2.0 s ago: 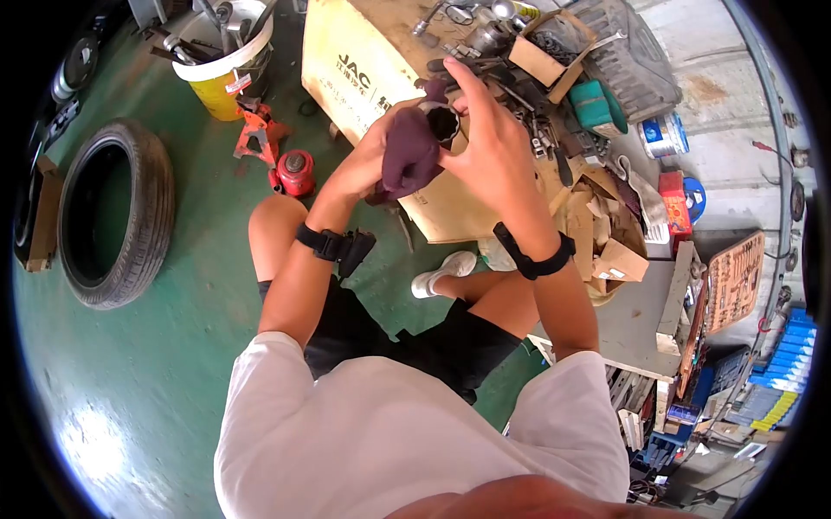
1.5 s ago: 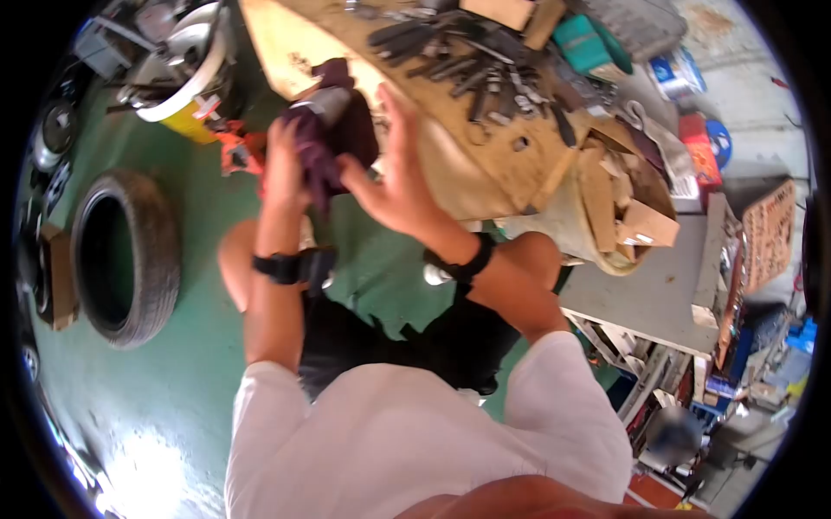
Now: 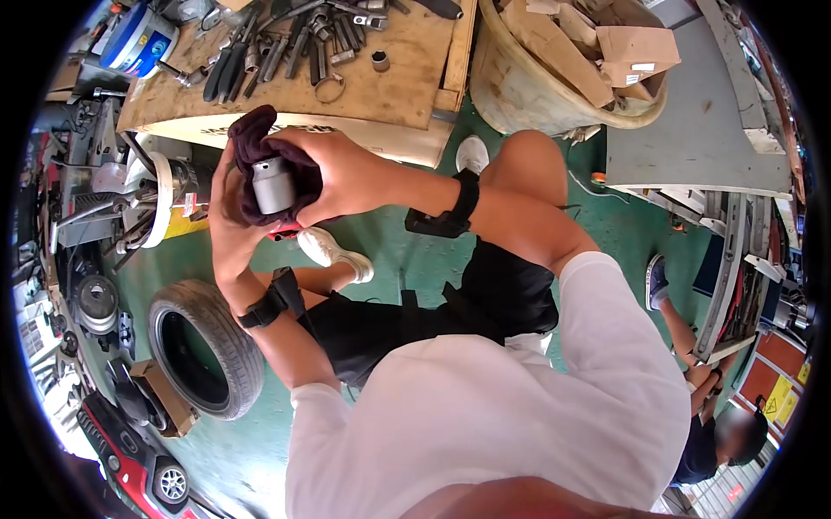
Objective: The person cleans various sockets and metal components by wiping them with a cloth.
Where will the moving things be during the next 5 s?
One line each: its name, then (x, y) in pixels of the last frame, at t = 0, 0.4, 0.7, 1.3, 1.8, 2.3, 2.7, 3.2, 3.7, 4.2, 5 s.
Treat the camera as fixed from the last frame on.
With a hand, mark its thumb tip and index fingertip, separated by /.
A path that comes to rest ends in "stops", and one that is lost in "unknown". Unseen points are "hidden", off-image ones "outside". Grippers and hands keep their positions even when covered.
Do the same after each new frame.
large silver socket: (273, 186) (261, 181) (249, 189) (257, 189) (232, 204) (231, 216) (221, 215) (212, 227) (247, 237) (264, 216) (241, 192)
dark purple cloth: (275, 158) (271, 151) (259, 151) (285, 161) (266, 183) (275, 207) (280, 186) (271, 193) (299, 202) (316, 202) (279, 183)
left hand: (290, 210)/(234, 139) (249, 187)/(251, 141) (239, 193)/(250, 141) (272, 195)/(253, 160) (246, 221)/(220, 182) (217, 261)/(213, 187) (219, 257)/(207, 192) (215, 269)/(195, 203) (271, 276)/(226, 215) (291, 235)/(239, 195) (229, 202)/(235, 158)
right hand: (302, 224)/(270, 146) (296, 198)/(254, 159) (294, 192)/(257, 180) (301, 186)/(275, 170) (298, 196)/(257, 181) (302, 200)/(246, 188) (309, 185)/(280, 140) (306, 197)/(277, 145) (297, 214)/(278, 191) (312, 207)/(292, 194) (283, 205)/(288, 152)

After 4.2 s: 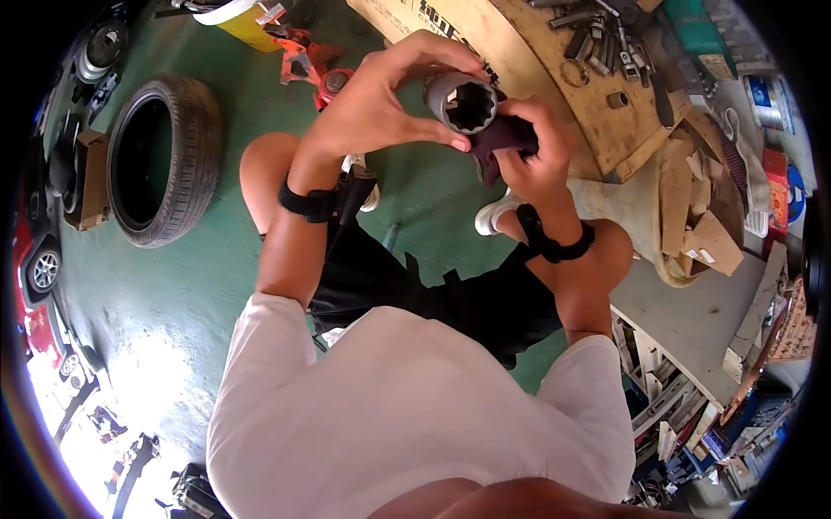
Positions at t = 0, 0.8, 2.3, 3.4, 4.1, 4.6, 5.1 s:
large silver socket: (462, 103) (456, 58) (421, 83) (420, 92) (438, 59) (444, 59) (455, 63)
dark purple cloth: (504, 140) (506, 96) (447, 99) (441, 104) (452, 101) (476, 98) (485, 104)
left hand: (456, 142)/(473, 62) (451, 54)/(471, 25) (411, 38)/(466, 64) (404, 42)/(447, 56) (445, 74)/(437, 45) (448, 61)/(455, 52) (439, 50)/(462, 53)
right hand: (488, 138)/(497, 114) (481, 112)/(547, 89) (465, 127)/(440, 96) (459, 114)/(446, 63) (455, 116)/(458, 50) (474, 107)/(476, 60) (480, 109)/(485, 73)

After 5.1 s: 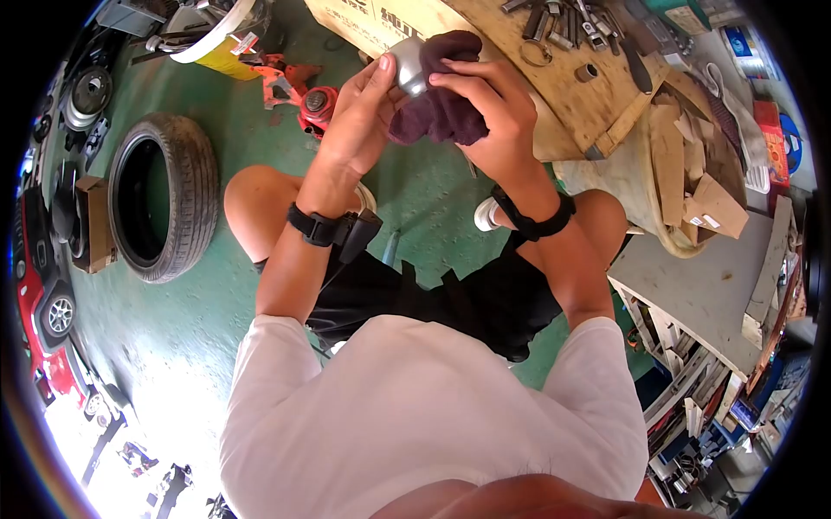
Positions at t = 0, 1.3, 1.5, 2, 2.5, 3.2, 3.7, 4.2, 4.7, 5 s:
large silver socket: (408, 66) (386, 63) (393, 64) (395, 71) (391, 71) (386, 75) (400, 69) (397, 72) (395, 92) (378, 87)
dark purple cloth: (441, 101) (450, 89) (415, 103) (423, 112) (429, 113) (429, 108) (432, 106) (432, 111) (428, 132) (446, 116)
left hand: (387, 57)/(416, 55) (382, 60)/(385, 29) (398, 65)/(396, 50) (360, 48)/(420, 53) (416, 69)/(422, 65) (404, 72)/(406, 65) (396, 59)/(414, 44) (402, 62)/(424, 54) (440, 124)/(409, 63) (418, 104)/(387, 57)
right hand: (440, 107)/(433, 71) (426, 104)/(471, 63) (406, 113)/(433, 41) (417, 114)/(418, 79) (426, 115)/(429, 71) (427, 112)/(430, 76) (424, 107)/(426, 57) (435, 109)/(429, 81) (413, 133)/(410, 84) (425, 136)/(415, 80)

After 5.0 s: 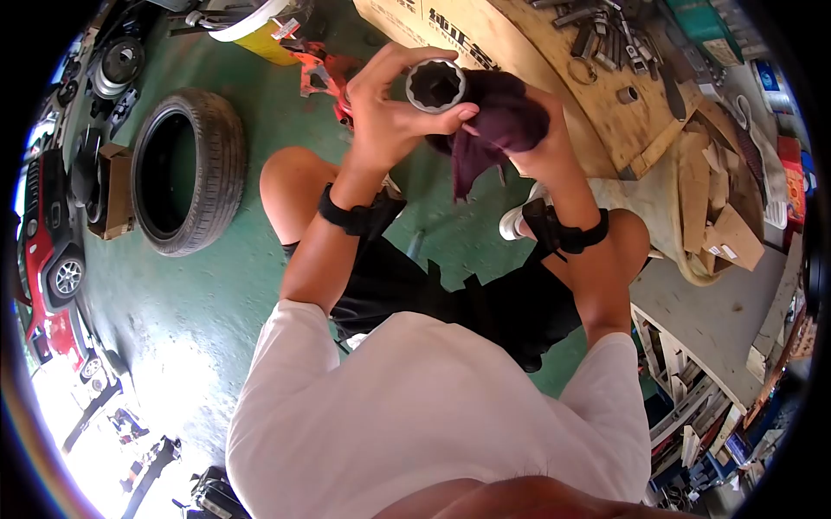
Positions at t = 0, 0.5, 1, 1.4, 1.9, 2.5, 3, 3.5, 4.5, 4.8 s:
large silver socket: (435, 86) (456, 93) (474, 93) (479, 99) (463, 104) (465, 92) (467, 106) (475, 90) (476, 82) (483, 81)
dark purple cloth: (496, 122) (492, 144) (521, 111) (519, 151) (500, 151) (497, 135) (509, 133) (498, 137) (516, 119) (525, 114)
left hand: (471, 107)/(447, 57) (485, 115)/(469, 64) (480, 133)/(475, 64) (482, 142)/(486, 69) (475, 89)/(482, 91) (486, 108)/(470, 72) (456, 68)/(479, 97) (488, 108)/(477, 67) (477, 88)/(480, 53) (493, 95)/(487, 54)
right hand: (474, 138)/(470, 83) (507, 99)/(479, 91) (494, 92)/(505, 75) (491, 126)/(522, 88) (480, 137)/(500, 91) (508, 86)/(499, 84) (467, 131)/(509, 89) (513, 87)/(501, 84) (513, 91)/(516, 77) (516, 93)/(521, 77)

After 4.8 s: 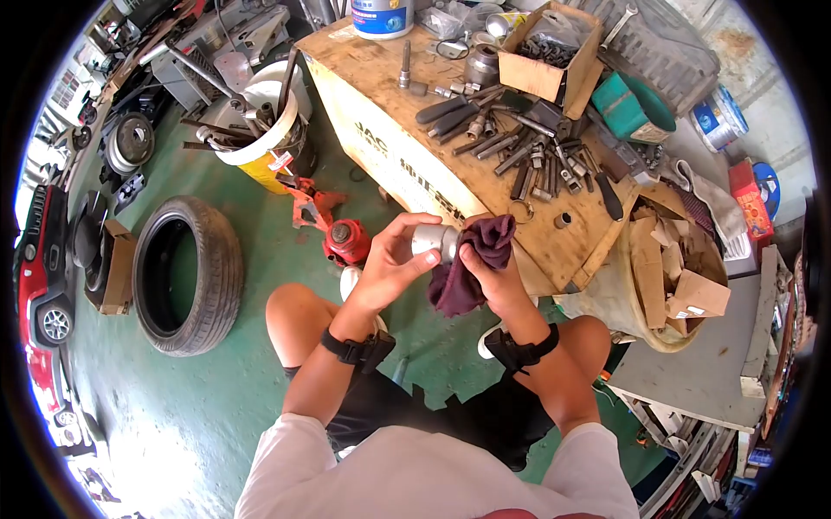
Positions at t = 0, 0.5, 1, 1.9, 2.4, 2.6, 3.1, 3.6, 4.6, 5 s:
large silver socket: (435, 243) (429, 236) (436, 246) (422, 265) (422, 257) (423, 265) (424, 259) (422, 270) (438, 256) (437, 261)
dark purple cloth: (470, 263) (464, 265) (472, 261) (452, 271) (454, 271) (455, 275) (454, 274) (448, 285) (461, 294) (475, 283)
left hand: (440, 256)/(437, 218) (428, 246)/(422, 209) (439, 267)/(438, 225) (411, 231)/(425, 250) (413, 225)/(433, 245) (418, 230)/(433, 256) (416, 225)/(431, 250) (440, 279)/(428, 248) (427, 268)/(450, 230) (446, 284)/(445, 240)
right hand: (460, 249)/(466, 232) (453, 253)/(461, 232) (465, 242)/(461, 227) (429, 279)/(443, 238) (433, 281)/(446, 242) (431, 279)/(445, 250) (427, 283)/(448, 252) (443, 241)/(432, 246) (435, 280)/(473, 253) (443, 282)/(472, 247)

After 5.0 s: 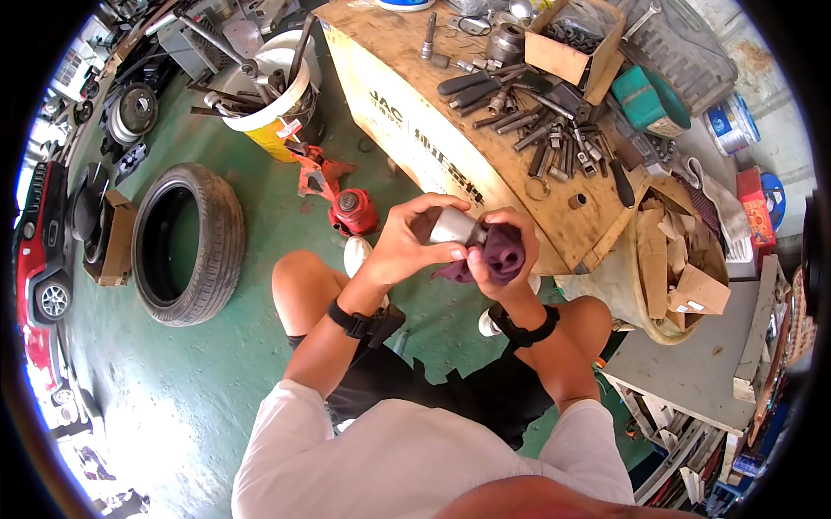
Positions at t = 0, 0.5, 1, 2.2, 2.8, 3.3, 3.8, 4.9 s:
large silver socket: (457, 230) (461, 242) (461, 234) (435, 222) (445, 216) (433, 211) (435, 218) (429, 205)
dark purple cloth: (493, 254) (475, 273) (485, 247) (474, 245) (482, 232) (454, 241) (456, 245) (443, 244)
left hand: (465, 253)/(465, 209) (458, 271)/(463, 238) (452, 258)/(450, 192) (438, 215)/(453, 216) (464, 220)/(446, 200) (450, 213)/(434, 195) (453, 227)/(440, 196) (411, 187)/(422, 194)
right hand: (462, 252)/(493, 218) (490, 220)/(465, 219) (477, 246)/(478, 213) (457, 236)/(476, 215) (478, 217)/(493, 191) (470, 226)/(442, 211) (454, 230)/(447, 212) (431, 241)/(438, 202)

